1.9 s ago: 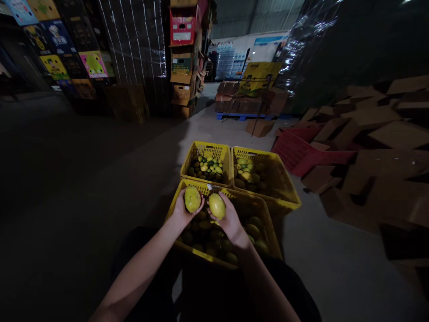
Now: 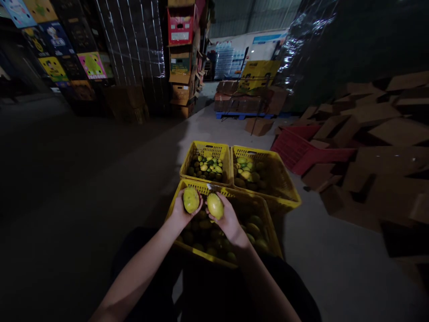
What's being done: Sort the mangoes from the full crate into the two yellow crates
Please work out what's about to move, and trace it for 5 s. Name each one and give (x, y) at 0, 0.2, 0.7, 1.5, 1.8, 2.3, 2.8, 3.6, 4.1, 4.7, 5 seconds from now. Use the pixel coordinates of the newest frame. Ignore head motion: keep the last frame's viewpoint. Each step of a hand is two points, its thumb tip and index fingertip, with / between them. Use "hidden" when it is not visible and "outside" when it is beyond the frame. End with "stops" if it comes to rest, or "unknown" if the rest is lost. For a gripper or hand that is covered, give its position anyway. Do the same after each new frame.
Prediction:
large bumpy yellow-green fruit: (191, 199) (191, 199) (191, 200) (193, 204) (202, 203) (213, 208) (224, 199) (221, 202) (224, 206) (236, 205) (232, 205)
smooth yellow oval fruit: (215, 206) (215, 206) (215, 206) (218, 206) (218, 195) (215, 194) (203, 194) (204, 197) (206, 199) (202, 196) (202, 196)
left hand: (188, 189)/(194, 187) (188, 189)/(193, 187) (188, 189)/(193, 187) (190, 190)/(198, 189) (198, 192)/(203, 190) (210, 189)/(215, 191) (199, 187)/(207, 185) (200, 185)/(206, 187) (201, 186)/(211, 189) (201, 185)/(205, 180) (199, 185)/(202, 181)
right hand: (215, 193)/(212, 197) (215, 192)/(212, 197) (215, 192)/(212, 197) (220, 190)/(214, 197) (214, 200)/(215, 188) (205, 215)/(212, 196) (223, 199)/(227, 189) (223, 196)/(220, 192) (231, 191)/(220, 196) (245, 192)/(232, 189) (241, 193)/(232, 189)

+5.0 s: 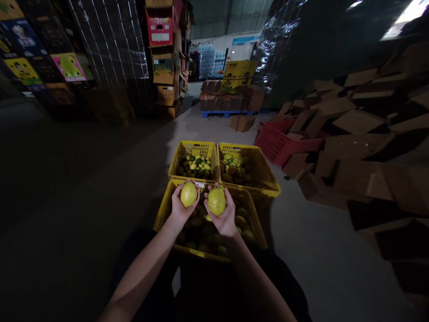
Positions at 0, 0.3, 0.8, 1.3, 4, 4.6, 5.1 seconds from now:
large bumpy yellow-green fruit: (217, 200) (215, 201) (216, 198) (217, 200) (236, 200) (200, 222) (228, 175)
left hand: (185, 184)/(187, 180) (185, 187)/(187, 182) (182, 187)/(186, 183) (183, 188)/(186, 183) (196, 202)/(201, 207) (186, 196)/(188, 198) (178, 196)/(179, 198)
right hand: (224, 188)/(216, 185) (222, 189)/(216, 185) (220, 190)/(216, 186) (219, 193)/(217, 189) (243, 194)/(241, 188) (207, 221)/(206, 216) (238, 188)/(238, 186)

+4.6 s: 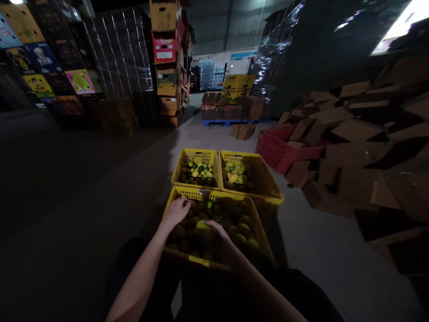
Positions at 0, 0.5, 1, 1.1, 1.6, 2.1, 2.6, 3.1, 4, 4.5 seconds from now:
large bumpy yellow-green fruit: (204, 229) (230, 182) hidden hidden hidden hidden hidden hidden hidden hidden
large yellow-green oval fruit: hidden hidden hidden hidden hidden hidden (234, 215) (245, 216) (241, 218) (236, 221)
small green fruit: hidden hidden hidden hidden hidden hidden hidden hidden (213, 200) (217, 210)
left hand: (189, 203)/(191, 204) (181, 202)/(183, 204) (187, 222)/(183, 221) (189, 234)/(185, 233) (182, 228)/(182, 215) (191, 221)/(189, 212) (217, 196)/(216, 192) (191, 215)/(189, 212) (215, 209)/(211, 192) (215, 217)/(217, 204)
right hand: (210, 227)/(210, 223) (240, 195)/(240, 193) unknown

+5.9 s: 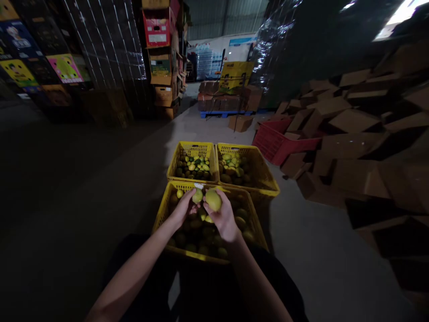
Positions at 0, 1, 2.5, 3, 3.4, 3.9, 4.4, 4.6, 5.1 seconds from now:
large yellow-green oval fruit: (213, 200) (202, 195) (204, 192) (207, 192) (206, 195) (206, 194) (192, 199) (187, 203) (191, 214)
small green fruit: (197, 196) (187, 193) (188, 190) (191, 195) (192, 200) (188, 194) (193, 197) (195, 199) (200, 203)
left hand: (196, 187)/(199, 197) (180, 180)/(189, 201) (196, 197)/(189, 185) (197, 200)/(193, 190) (189, 186)/(195, 198) (183, 186)/(193, 193) (185, 185)/(191, 186) (185, 186)/(192, 189) (194, 195)/(202, 201)
right hand: (215, 189)/(213, 190) (205, 196)/(199, 195) (197, 204)/(206, 182) (199, 199)/(205, 186) (210, 185)/(200, 192) (211, 184)/(201, 190) (192, 198)/(196, 186) (189, 200)/(187, 190) (195, 198)/(194, 198)

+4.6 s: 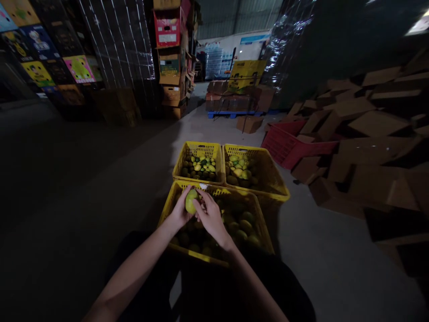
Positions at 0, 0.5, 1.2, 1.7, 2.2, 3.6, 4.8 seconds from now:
large yellow-green oval fruit: (192, 203) (196, 214) (185, 198) (184, 192) (183, 197) (197, 209) hidden
small green fruit: (200, 199) (205, 204) (211, 193) (207, 194) (205, 200) hidden hidden
left hand: (190, 186)/(197, 190) (199, 195)/(207, 201) (180, 188)/(185, 187) (179, 186)/(187, 184) (181, 186)/(185, 184) (197, 201)/(200, 202) (186, 200)/(188, 199)
right hand: (194, 200)/(193, 190) (200, 199)/(199, 199) (206, 197)/(211, 187) (203, 199)/(210, 191) (211, 198)/(209, 192) (229, 196)/(226, 193) (247, 199)/(251, 196)

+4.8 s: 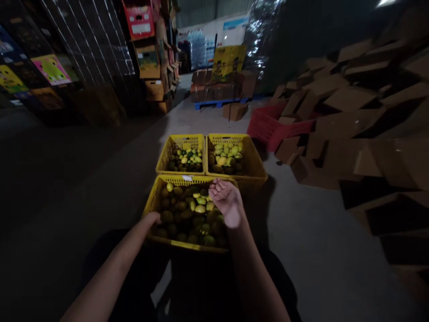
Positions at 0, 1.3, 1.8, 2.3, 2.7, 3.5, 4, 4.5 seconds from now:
large knobbly yellow fruit: hidden (198, 198) (218, 189) (220, 185) (212, 190) (191, 190) (192, 187) (195, 194)
small yellow-green fruit: hidden hidden hidden hidden (185, 191) (172, 188) (173, 189) (177, 196)
left hand: (165, 193)/(169, 191) (192, 192)/(195, 184) (186, 216)/(189, 205) (192, 215)/(193, 203) (189, 200)/(186, 186) (177, 202)/(174, 177) (176, 199)/(171, 179) (185, 208)/(181, 189)
right hand: (218, 183)/(220, 180) (201, 187)/(194, 191) (222, 181)/(218, 179) (226, 176)/(217, 178) (218, 182)/(213, 181) (183, 198)/(190, 185) (184, 197)/(193, 178) (200, 182)/(192, 192)

